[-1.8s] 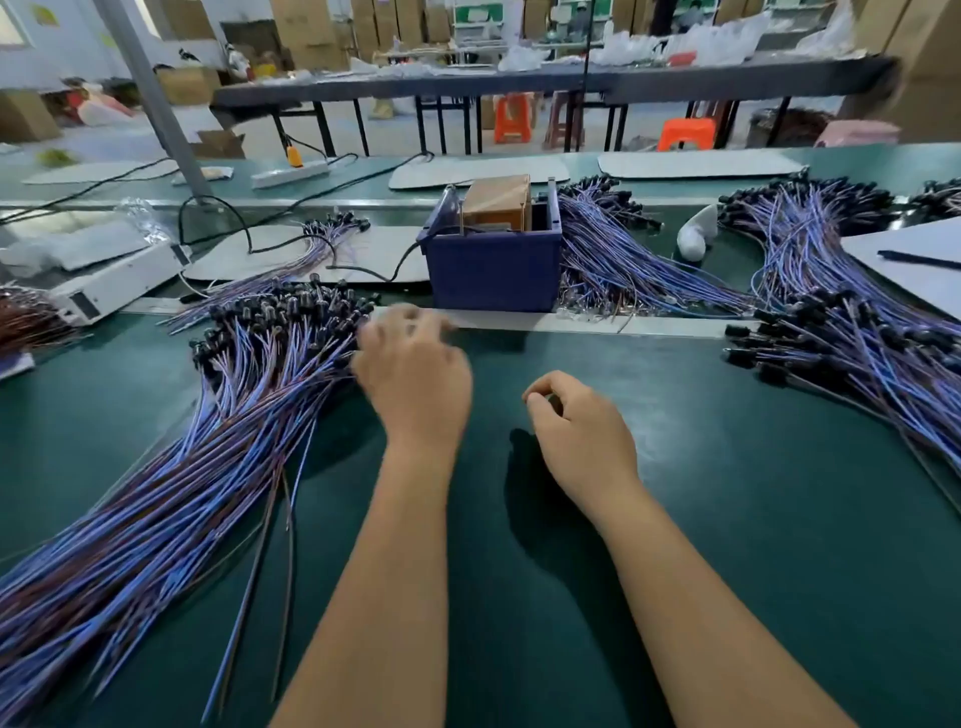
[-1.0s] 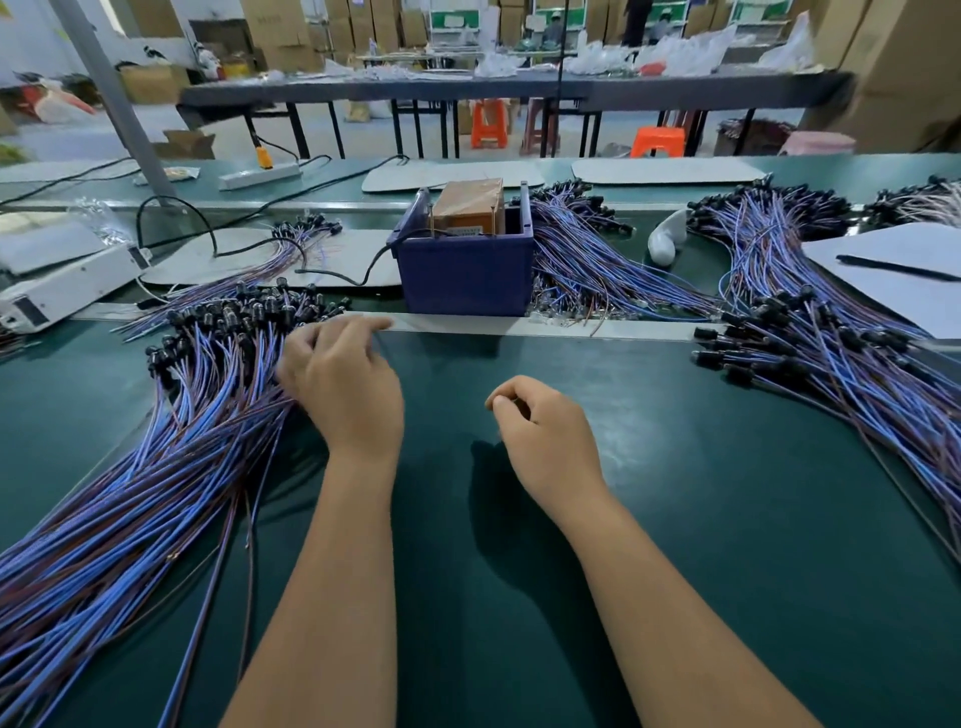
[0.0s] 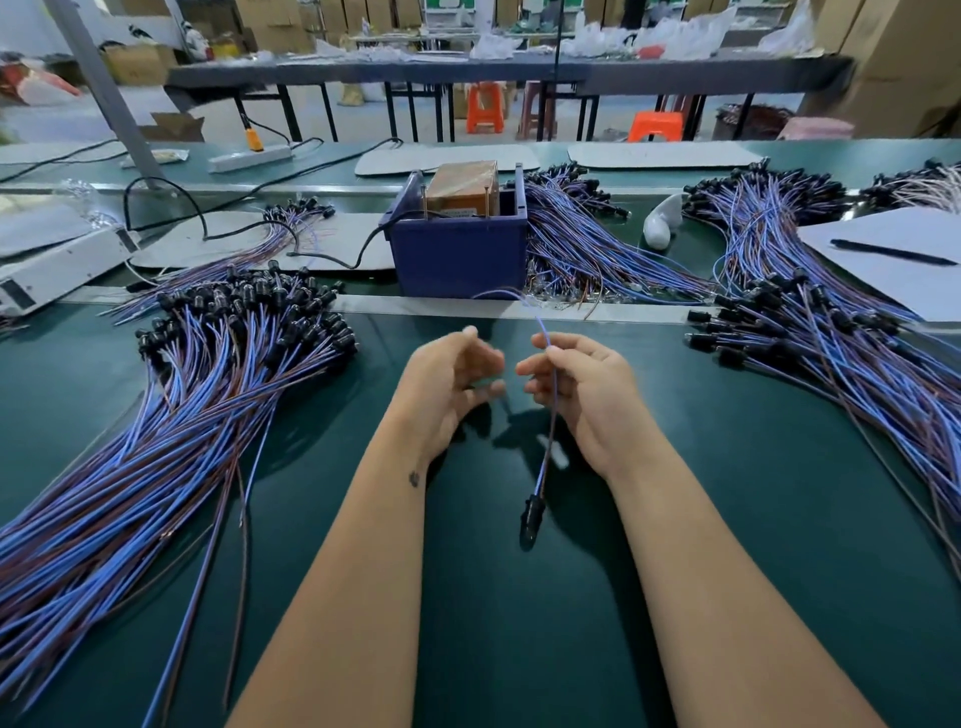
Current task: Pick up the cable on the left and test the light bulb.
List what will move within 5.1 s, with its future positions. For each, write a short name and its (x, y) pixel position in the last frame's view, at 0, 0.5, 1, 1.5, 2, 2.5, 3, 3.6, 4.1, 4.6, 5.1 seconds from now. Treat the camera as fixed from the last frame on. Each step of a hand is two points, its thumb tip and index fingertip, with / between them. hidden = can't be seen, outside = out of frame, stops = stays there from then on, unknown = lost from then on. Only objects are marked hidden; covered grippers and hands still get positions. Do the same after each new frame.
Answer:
blue and brown cable with bulb: (553, 393) (491, 354) (507, 392) (476, 415) (487, 428) (444, 412) (447, 436) (446, 423) (442, 424) (436, 423) (434, 425)
left hand: (477, 328)/(498, 354) (488, 340)/(505, 336) (488, 342)/(511, 343) (442, 325)/(466, 332) (468, 324)/(497, 298) (372, 341)/(399, 340) (423, 338)/(444, 328) (408, 332)/(426, 316) (400, 341)/(411, 317) (383, 344)/(405, 325) (375, 343)/(397, 324)
right hand: (544, 354)/(532, 344) (486, 353)/(474, 362) (498, 355)/(483, 357) (524, 340)/(509, 341) (541, 326)/(523, 324) (615, 334)/(599, 322) (552, 341)/(535, 315) (558, 337)/(535, 315) (563, 337)/(542, 309) (553, 335)/(532, 311) (553, 337)/(530, 313)

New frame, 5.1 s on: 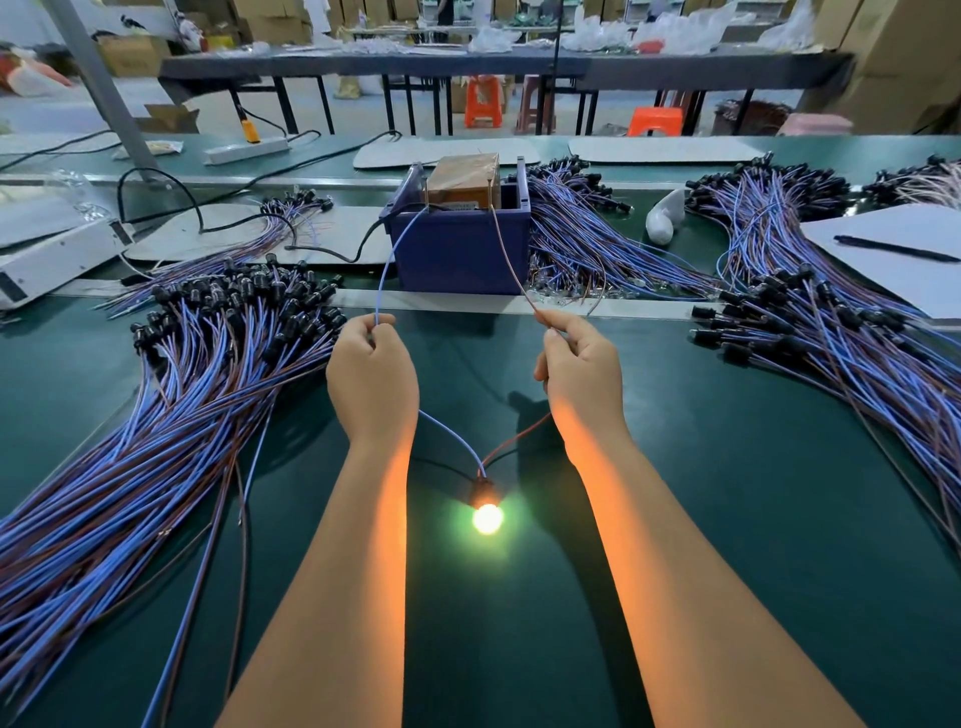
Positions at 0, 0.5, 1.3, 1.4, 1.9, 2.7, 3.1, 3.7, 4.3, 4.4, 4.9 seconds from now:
blue and brown cable with bulb: (435, 422) (436, 422) (482, 378) (470, 374) (553, 353) (922, 533) (897, 455) hidden hidden hidden hidden
blue and brown cable with bulb: hidden hidden hidden hidden hidden hidden hidden hidden (328, 359) (347, 347) (555, 355)
left hand: (374, 338)/(397, 319) (375, 339)/(398, 318) (455, 318)/(465, 325) (440, 313)/(441, 325) (534, 365)/(524, 368) (758, 473)/(781, 466) (640, 393)/(637, 410) (341, 368)/(294, 317) (423, 308)/(431, 305) (446, 300)/(463, 296) (548, 346)/(556, 404)
right hand: (556, 333)/(533, 308) (557, 332)/(533, 307) (485, 369)/(473, 331) (460, 387)/(461, 320) (591, 310)/(567, 321) (840, 348)/(830, 359) (670, 350)/(677, 334) (459, 373)/(458, 378) (499, 343)/(477, 349) (519, 320)/(492, 332) (558, 324)/(532, 331)

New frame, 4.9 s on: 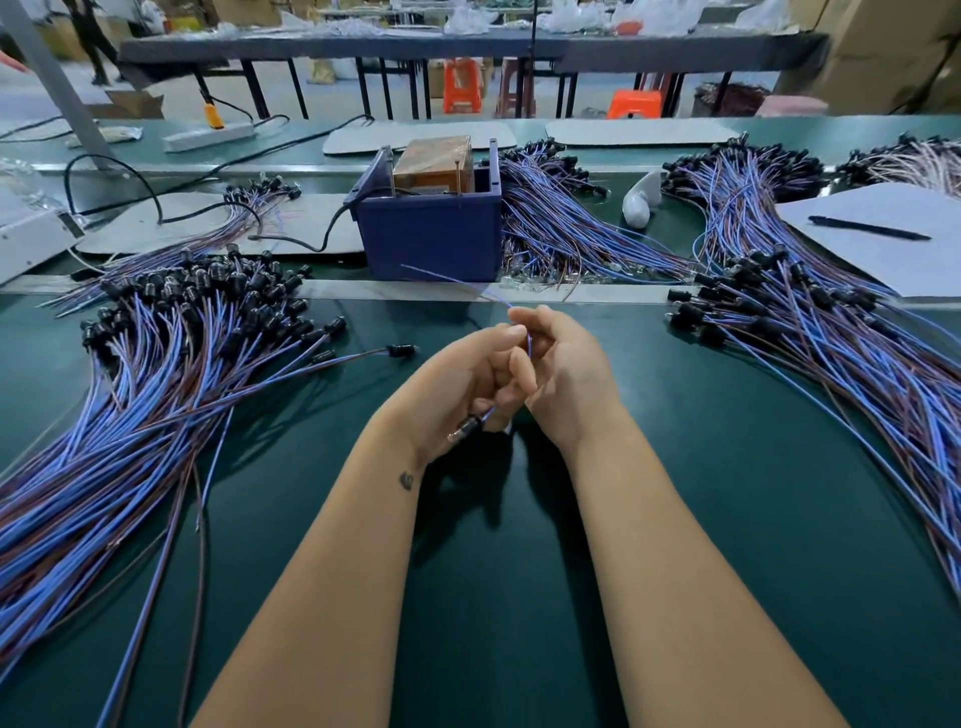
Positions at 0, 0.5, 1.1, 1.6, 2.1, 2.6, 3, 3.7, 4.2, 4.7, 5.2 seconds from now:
blue and brown cable with bulb: (529, 342) (488, 377) (489, 377) (498, 390) (482, 400) (431, 424) (430, 427) (433, 428) (435, 432) (424, 433) (422, 428)
left hand: (521, 333)/(529, 392) (449, 321)/(468, 322) (480, 327)/(477, 304) (491, 339)/(499, 310) (468, 338)/(485, 316) (378, 311)/(396, 307) (374, 310)/(390, 306) (394, 305)/(410, 305) (399, 300)/(417, 303) (366, 310)/(382, 306) (363, 312)/(379, 308)
right hand: (532, 310)/(505, 318) (477, 338)/(470, 337) (490, 326)/(483, 346) (490, 321)/(490, 347) (491, 321)/(484, 329) (515, 316)/(507, 321) (511, 317)/(503, 321) (512, 319)/(503, 321) (511, 319)/(501, 321) (514, 319)/(504, 321) (505, 319)/(494, 314)

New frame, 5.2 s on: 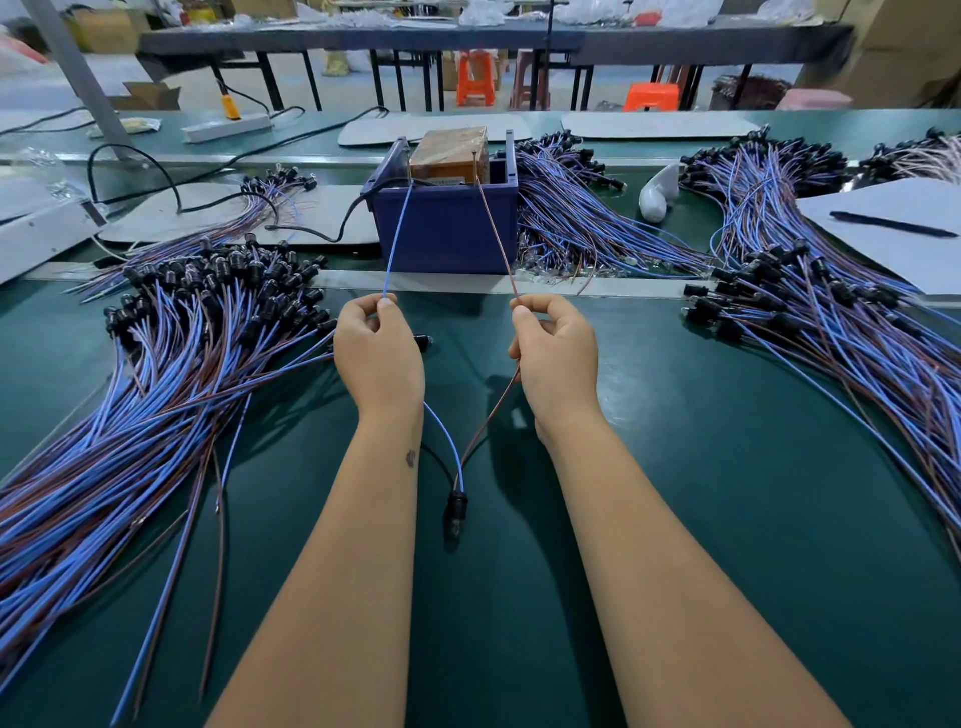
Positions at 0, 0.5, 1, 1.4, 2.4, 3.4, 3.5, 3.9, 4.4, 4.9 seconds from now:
blue and brown cable with bulb: (435, 417) (436, 418) (433, 420) (435, 419) (445, 417) (439, 374) (438, 376) (433, 386) stops
left hand: (379, 302)/(394, 298) (379, 302)/(395, 299) (356, 302)/(371, 296) (387, 298)/(403, 295) (422, 302)/(440, 300) (401, 268)/(422, 266) (404, 268)/(425, 266) (403, 272)/(426, 270) (387, 272)/(408, 264) (402, 264)/(421, 259)
right hand: (520, 310)/(509, 306) (511, 309)/(497, 309) (513, 310)/(499, 310) (513, 310)/(500, 309) (516, 314)/(504, 310) (539, 275)/(526, 267) (537, 278)/(523, 271) (523, 284)/(507, 272) stops

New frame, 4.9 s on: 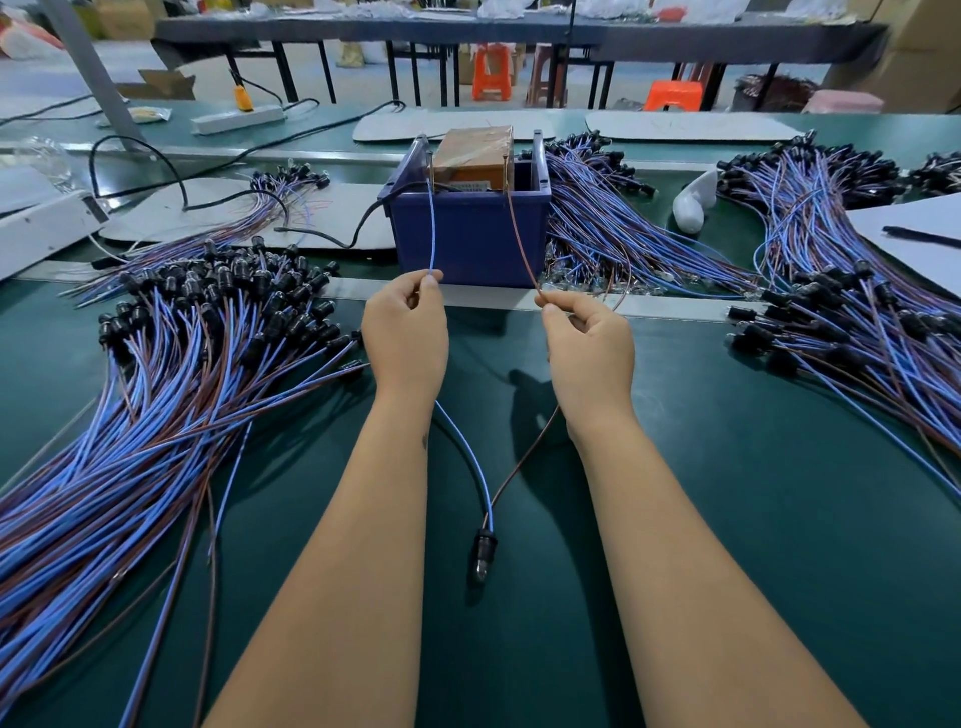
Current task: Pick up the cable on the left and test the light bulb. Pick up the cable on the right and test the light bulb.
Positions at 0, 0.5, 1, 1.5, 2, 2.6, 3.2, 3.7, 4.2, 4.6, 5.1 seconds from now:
blue and brown cable with bulb: (446, 416) (446, 420) (442, 424) (485, 417) (529, 390) (584, 321) outside (915, 489) hidden hidden hidden
blue and brown cable with bulb: (258, 407) (258, 407) (258, 407) (258, 407) (258, 407) (258, 407) (258, 407) (258, 407) (258, 407) (271, 404) (364, 365)
left hand: (421, 278)/(441, 272) (427, 285)/(439, 298) (426, 280)/(437, 301) (496, 285)/(517, 280) (445, 298)/(458, 298) (526, 329)/(530, 329) (570, 404)/(624, 401) (575, 412)/(623, 413) (573, 395)/(615, 388) (423, 362)/(422, 320) (504, 332)/(538, 322)
right hand: (550, 307)/(534, 295) (547, 307)/(531, 296) (550, 306)/(533, 292) (520, 315)/(506, 301) (526, 387)/(516, 316) (618, 308)/(617, 277) (774, 382)/(767, 396) (682, 371)/(680, 352) (745, 373)/(757, 364) (513, 372)/(505, 358) (578, 335)/(551, 331)

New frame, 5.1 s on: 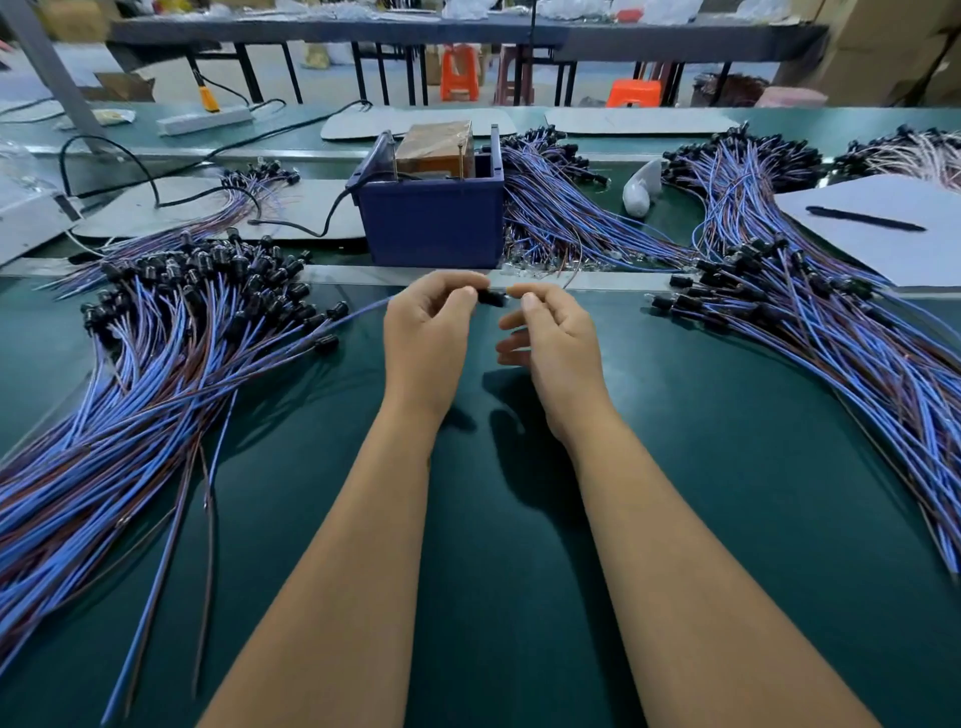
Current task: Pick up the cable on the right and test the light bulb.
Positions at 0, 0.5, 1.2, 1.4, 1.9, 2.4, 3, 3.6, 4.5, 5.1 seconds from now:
blue and brown cable with bulb: (338, 323) (441, 311) (509, 341) (506, 358) (498, 371) (523, 379) (518, 375) (517, 373) (514, 369) (487, 349)
left hand: (463, 297)/(491, 286) (522, 307)/(524, 363) (456, 291)/(471, 292) (472, 295)/(476, 280) (491, 314)/(490, 286) (427, 282)/(444, 281) (409, 280)/(430, 280) (406, 279)/(426, 277) (462, 292)/(481, 283) (451, 283)/(455, 294)
right hand: (529, 299)/(505, 296) (517, 299)/(490, 305) (493, 337)/(487, 314) (490, 343)/(487, 331) (488, 332)/(483, 328) (515, 315)/(502, 308) (521, 314)/(511, 310) (523, 319)/(514, 309) (507, 316)/(497, 306) (478, 354)/(463, 282)

